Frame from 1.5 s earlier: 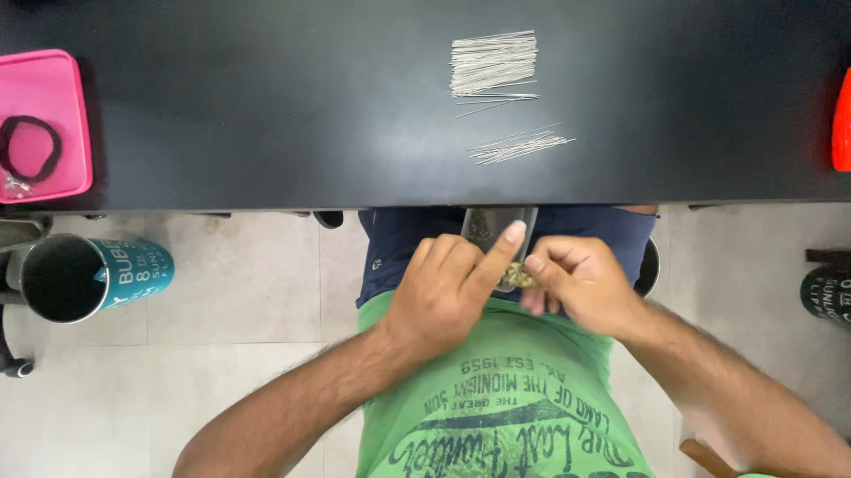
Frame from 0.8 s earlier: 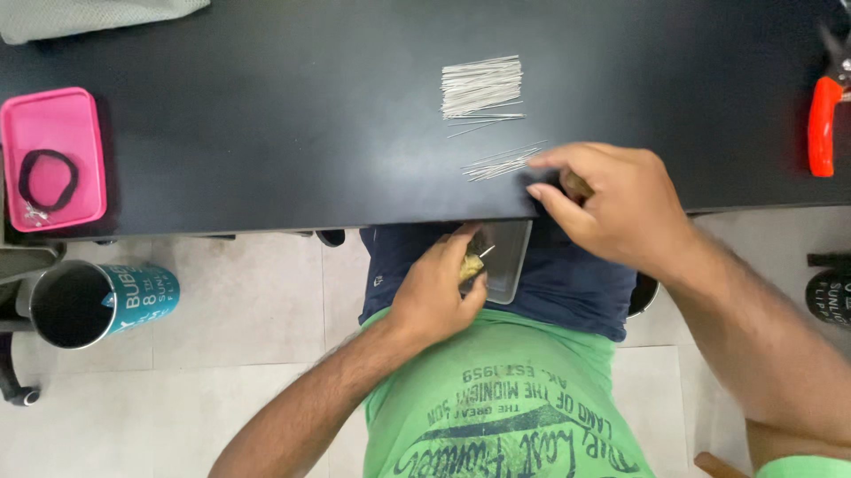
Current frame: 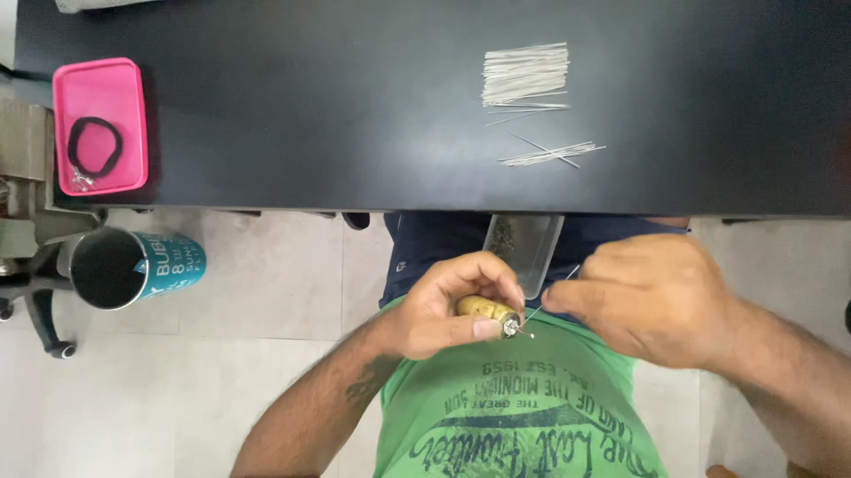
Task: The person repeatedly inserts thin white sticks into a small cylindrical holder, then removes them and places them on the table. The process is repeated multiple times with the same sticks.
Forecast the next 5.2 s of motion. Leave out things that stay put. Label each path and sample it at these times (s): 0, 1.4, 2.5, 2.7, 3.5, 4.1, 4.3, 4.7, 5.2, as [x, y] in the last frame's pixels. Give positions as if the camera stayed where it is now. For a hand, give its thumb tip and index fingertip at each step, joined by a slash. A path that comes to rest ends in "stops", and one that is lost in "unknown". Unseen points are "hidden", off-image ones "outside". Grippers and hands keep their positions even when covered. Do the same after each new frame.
yellow cylindrical tool with metal pin: [487, 313] [491, 285] hidden hidden hidden [511, 286] [510, 289] [492, 265] [484, 290]
yellow cylindrical twisting handle: hidden [565, 286] [547, 294] [544, 286] [546, 284] [538, 282] [576, 259] [601, 180] [607, 163]
thin white wire stick: [549, 295] [523, 277] [540, 272] [543, 271] hidden hidden hidden hidden hidden
left hand: [498, 325]/[512, 301] [509, 300]/[520, 276] [511, 283]/[543, 264] [504, 279]/[524, 269] [503, 276]/[542, 254] [506, 275]/[531, 244] [527, 293]/[524, 262] [507, 278]/[506, 222] [499, 298]/[508, 259]
right hand: [575, 294]/[552, 300] [568, 301]/[591, 276] [553, 276]/[556, 309] [537, 303]/[529, 258] [545, 255]/[565, 310] [544, 271]/[538, 283] [581, 263]/[566, 237] [560, 189]/[565, 148] [568, 156]/[568, 157]

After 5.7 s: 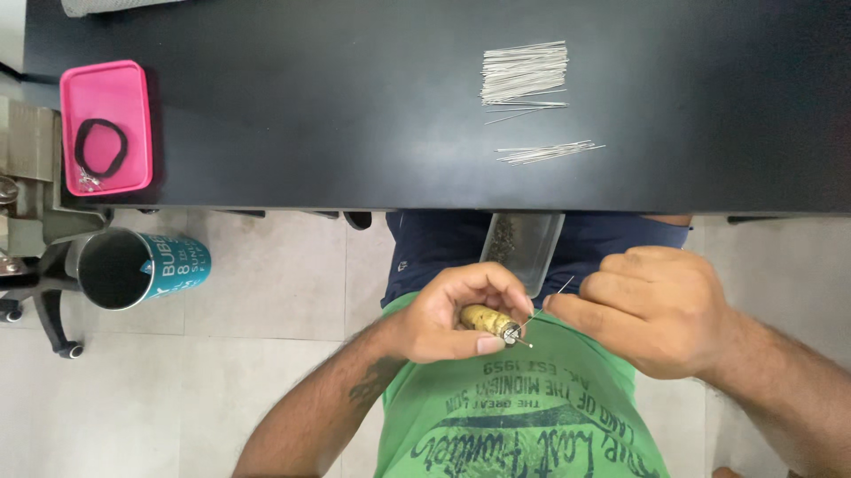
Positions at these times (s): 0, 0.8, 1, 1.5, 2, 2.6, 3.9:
yellow cylindrical tool with metal pin: [489, 321] [478, 286] [486, 285] [502, 296] [514, 299] hidden [513, 280]
yellow cylindrical twisting handle: [604, 203] [594, 270] [572, 291] [560, 305] [562, 302] [547, 293] [556, 288]
thin white wire stick: [548, 300] [511, 278] [516, 281] [525, 280] [533, 278] hidden hidden
left hand: [502, 343]/[522, 308] [501, 295]/[505, 270] [506, 298]/[512, 269] [525, 312]/[528, 284] [526, 312]/[539, 303] [511, 285]/[532, 277] [513, 276]/[556, 261]
right hand: [580, 306]/[555, 302] [585, 286]/[560, 256] [562, 318]/[582, 290] [584, 319]/[576, 325] [564, 254]/[590, 330] [558, 270]/[573, 313] [549, 254]/[551, 311]

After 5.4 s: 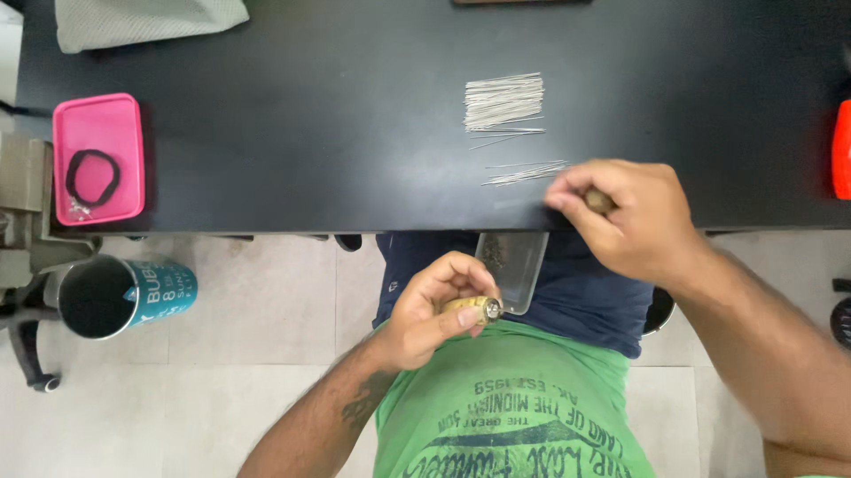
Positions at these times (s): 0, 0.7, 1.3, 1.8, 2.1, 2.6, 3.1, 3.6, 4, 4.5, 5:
yellow cylindrical tool with metal pin: [472, 308] [476, 331] [480, 308] [492, 319] [510, 326] hidden hidden hidden hidden [498, 301] [482, 284]
yellow cylindrical twisting handle: [598, 200] [580, 258] [564, 312] [534, 327] [545, 330] [529, 299] [526, 292] [527, 289] [528, 292] [561, 267] [576, 177]
thin white wire stick: hidden [522, 323] [508, 305] [508, 312] [508, 316] [507, 323] [507, 313] hidden hidden hidden hidden
left hand: [477, 312]/[489, 279] [484, 347]/[503, 324] [500, 320]/[508, 294] [511, 337]/[522, 310] [502, 331]/[510, 312] [496, 291]/[518, 271] [488, 284]/[505, 261] [493, 280]/[519, 253] [496, 284]/[509, 274] [513, 306]/[510, 274] [491, 293]/[493, 267]
right hand: [554, 199]/[554, 195] [552, 320]/[538, 315] [559, 338]/[578, 315] [553, 349]/[551, 343] [555, 286]/[562, 352] [535, 310]/[542, 295] [531, 303]/[540, 285] [531, 300]/[535, 284] [526, 307]/[532, 278] [565, 272]/[557, 245] [540, 184]/[538, 155]

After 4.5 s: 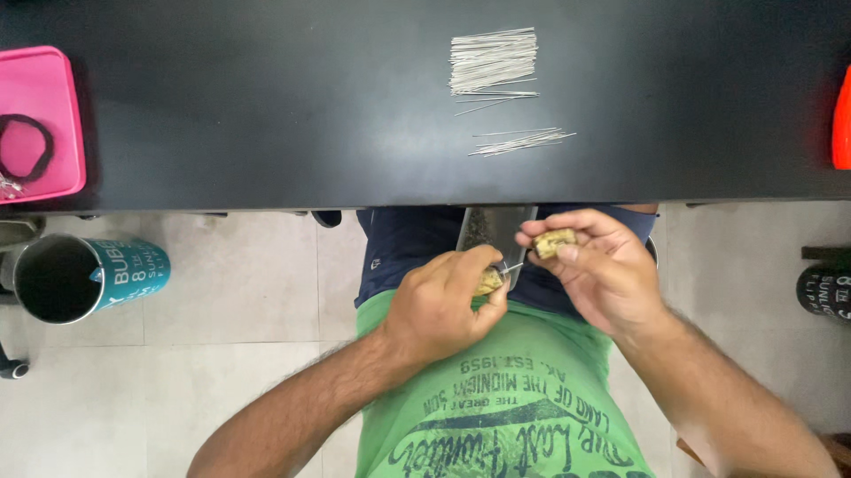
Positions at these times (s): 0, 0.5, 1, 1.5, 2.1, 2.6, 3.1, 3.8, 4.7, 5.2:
yellow cylindrical tool with metal pin: [488, 280] [470, 262] [461, 286] [467, 316] [458, 283] [474, 285] [502, 302] hidden hidden [487, 276]
yellow cylindrical twisting handle: [553, 243] [570, 147] [594, 182] [579, 222] [561, 271] [542, 285] [535, 303] [524, 285] stops
thin white wire stick: hidden hidden hidden [524, 297] [490, 277] [506, 277] [509, 277] hidden hidden hidden
left hand: [503, 285]/[500, 252] [479, 271]/[482, 244] [467, 284]/[475, 265] [485, 337]/[499, 309] [475, 294]/[487, 270] [488, 298]/[502, 275] [493, 308]/[496, 296] [487, 283]/[518, 263] [493, 274]/[526, 246] [486, 264]/[529, 248]
right hand: [557, 248]/[549, 220] [531, 155]/[530, 124] [547, 170]/[550, 173] [543, 300]/[529, 302] [560, 282]/[545, 259] [560, 294]/[565, 282] [539, 257]/[558, 332] [533, 261]/[549, 307] [530, 251]/[544, 297] [527, 245]/[520, 299]

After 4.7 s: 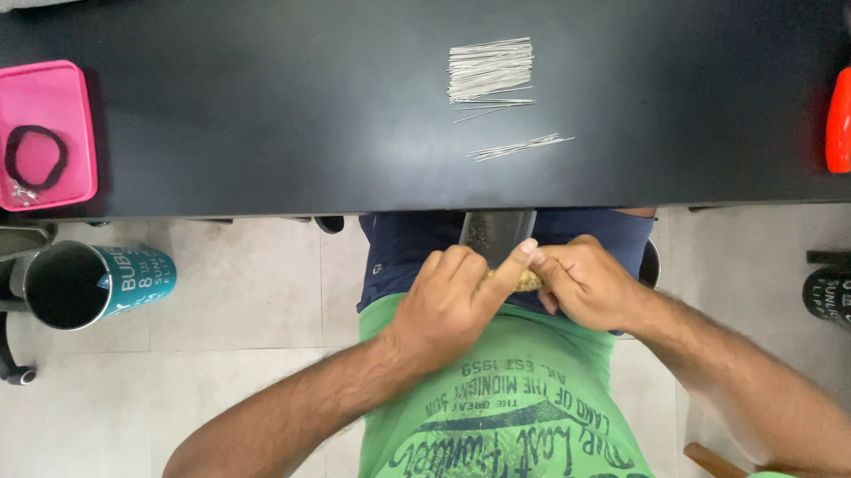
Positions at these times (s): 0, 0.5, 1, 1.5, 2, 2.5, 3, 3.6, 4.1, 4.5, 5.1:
yellow cylindrical tool with metal pin: hidden [487, 277] [476, 251] [467, 282] [462, 319] [465, 310] [466, 285] [487, 298] hidden hidden hidden
yellow cylindrical twisting handle: [529, 280] [527, 284] [599, 237] [569, 145] [574, 202] [579, 267] [545, 286] [530, 308] [525, 287] [524, 281] [517, 271]
thin white wire stick: hidden hidden hidden hidden [509, 312] [516, 293] [496, 278] [499, 285] [501, 290] [503, 294] hidden
left hand: [493, 274]/[525, 247] [487, 265]/[528, 248] [484, 268]/[495, 238] [493, 288]/[495, 262] [475, 335]/[492, 303] [482, 328]/[501, 302] [486, 297]/[493, 271] [496, 316]/[507, 291] [492, 276]/[505, 266] [489, 274]/[502, 265] [484, 267]/[494, 254]
right hand: [530, 252]/[544, 299] [527, 247]/[521, 300] [598, 253]/[568, 225] [539, 146]/[538, 144] [548, 281]/[532, 294] [535, 300]/[526, 254] [545, 310]/[562, 284] [522, 345]/[551, 296] [505, 328]/[519, 262] [522, 280]/[533, 284] [515, 291]/[516, 258]

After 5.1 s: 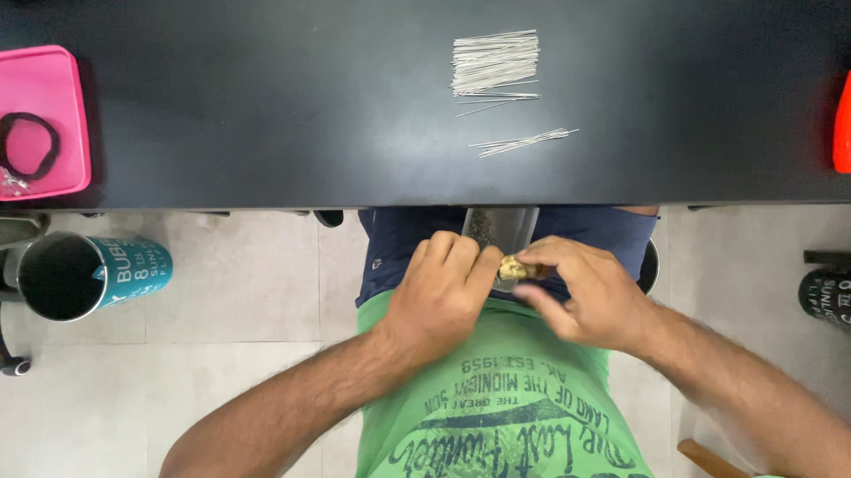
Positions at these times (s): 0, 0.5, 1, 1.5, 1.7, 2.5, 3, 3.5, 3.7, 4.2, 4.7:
yellow cylindrical tool with metal pin: hidden hidden [484, 282] [472, 258] [470, 275] [466, 321] [453, 284] [471, 285] [478, 289] [495, 291] hidden
yellow cylindrical twisting handle: [519, 268] [521, 271] [537, 258] [582, 151] [563, 139] [568, 201] [571, 245] [544, 277] [531, 291] [540, 292] [529, 287]
thin white wire stick: hidden hidden hidden hidden hidden [511, 317] [488, 269] [502, 276] [504, 274] [510, 269] [502, 262]
left hand: [485, 264]/[496, 251] [485, 259]/[500, 253] [502, 283]/[499, 237] [487, 270]/[487, 214] [491, 280]/[496, 253] [483, 347]/[506, 310] [475, 296]/[483, 270] [490, 299]/[498, 271] [494, 302]/[505, 280] [504, 295]/[517, 293] [492, 282]/[528, 255]
right hand: [516, 288]/[518, 255] [515, 286]/[519, 256] [535, 264]/[531, 244] [544, 160]/[538, 125] [538, 141]/[535, 138] [550, 277]/[539, 296] [568, 262]/[541, 236] [543, 297]/[567, 260] [557, 313]/[550, 309] [546, 240]/[554, 318] [531, 254]/[551, 308]

